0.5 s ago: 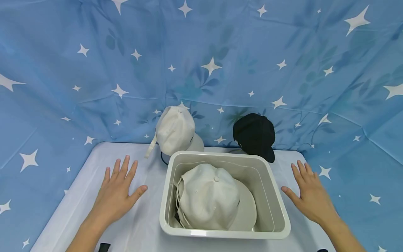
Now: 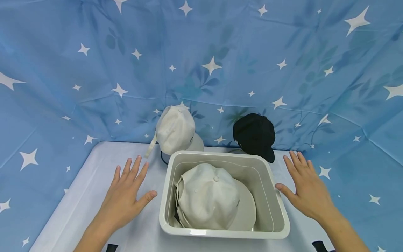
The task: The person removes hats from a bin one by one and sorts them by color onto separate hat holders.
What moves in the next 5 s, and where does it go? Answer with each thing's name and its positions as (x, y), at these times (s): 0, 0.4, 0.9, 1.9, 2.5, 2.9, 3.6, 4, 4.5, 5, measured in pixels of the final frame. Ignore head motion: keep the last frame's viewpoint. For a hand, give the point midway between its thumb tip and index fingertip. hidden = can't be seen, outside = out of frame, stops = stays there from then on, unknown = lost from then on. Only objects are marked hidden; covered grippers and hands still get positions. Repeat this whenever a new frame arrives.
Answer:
left hand: (154, 179) (162, 182) (170, 187) (172, 190) stops
right hand: (283, 171) (273, 171) (261, 172) (235, 181) (225, 185) (222, 188) (224, 189) (225, 188) (227, 188) (230, 187)

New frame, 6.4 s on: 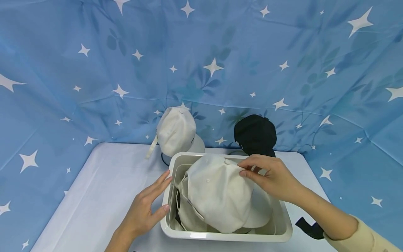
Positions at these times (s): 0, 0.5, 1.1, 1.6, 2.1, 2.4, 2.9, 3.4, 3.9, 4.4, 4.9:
white baseball cap: (225, 193) (226, 186) (223, 174) (215, 156) (208, 142) (204, 135) (196, 124) (187, 118) (180, 120) (179, 126) (178, 129)
right hand: (243, 173) (244, 166) (240, 152) (234, 133) (225, 119) (221, 111) (211, 100) (202, 93) (193, 99) (191, 106) (189, 109)

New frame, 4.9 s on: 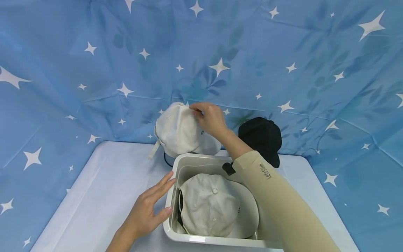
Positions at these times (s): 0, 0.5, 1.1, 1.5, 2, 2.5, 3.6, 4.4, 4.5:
right hand: (194, 110) (194, 111) (193, 116) (200, 117) (211, 121) (223, 127) (231, 166) (231, 188) (230, 190)

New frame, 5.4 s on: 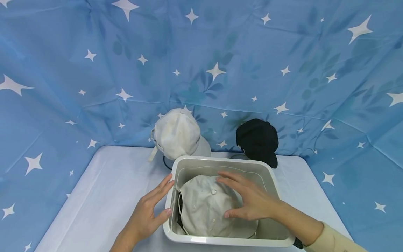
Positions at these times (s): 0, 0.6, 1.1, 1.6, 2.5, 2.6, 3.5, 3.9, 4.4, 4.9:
white baseball cap: (214, 207) (214, 207) (214, 207) (214, 207) (214, 207) (215, 207) (217, 205) (218, 204) stops
right hand: (223, 198) (221, 199) (221, 198) (223, 198) (225, 197) (225, 197) (228, 189) (229, 186) (230, 183) (234, 181)

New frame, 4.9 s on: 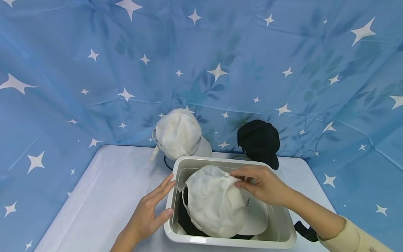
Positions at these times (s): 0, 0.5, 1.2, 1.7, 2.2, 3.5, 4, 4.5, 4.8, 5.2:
white baseball cap: (222, 202) (224, 200) (228, 196) (229, 188) (224, 166) (197, 117) (193, 118) (187, 122) (185, 125) (183, 128)
right hand: (236, 182) (239, 178) (242, 171) (242, 161) (240, 143) (213, 93) (208, 95) (202, 100) (199, 104) (195, 108)

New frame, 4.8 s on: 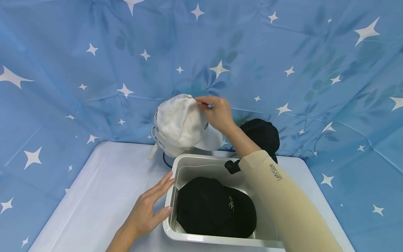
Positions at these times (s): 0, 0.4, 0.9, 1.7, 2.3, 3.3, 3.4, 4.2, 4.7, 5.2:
white baseball cap: (186, 123) (183, 126) (182, 130) stops
right hand: (200, 102) (196, 106) (194, 110) (196, 118) (205, 114) (219, 125) (220, 127) (227, 148) (228, 161) (230, 171)

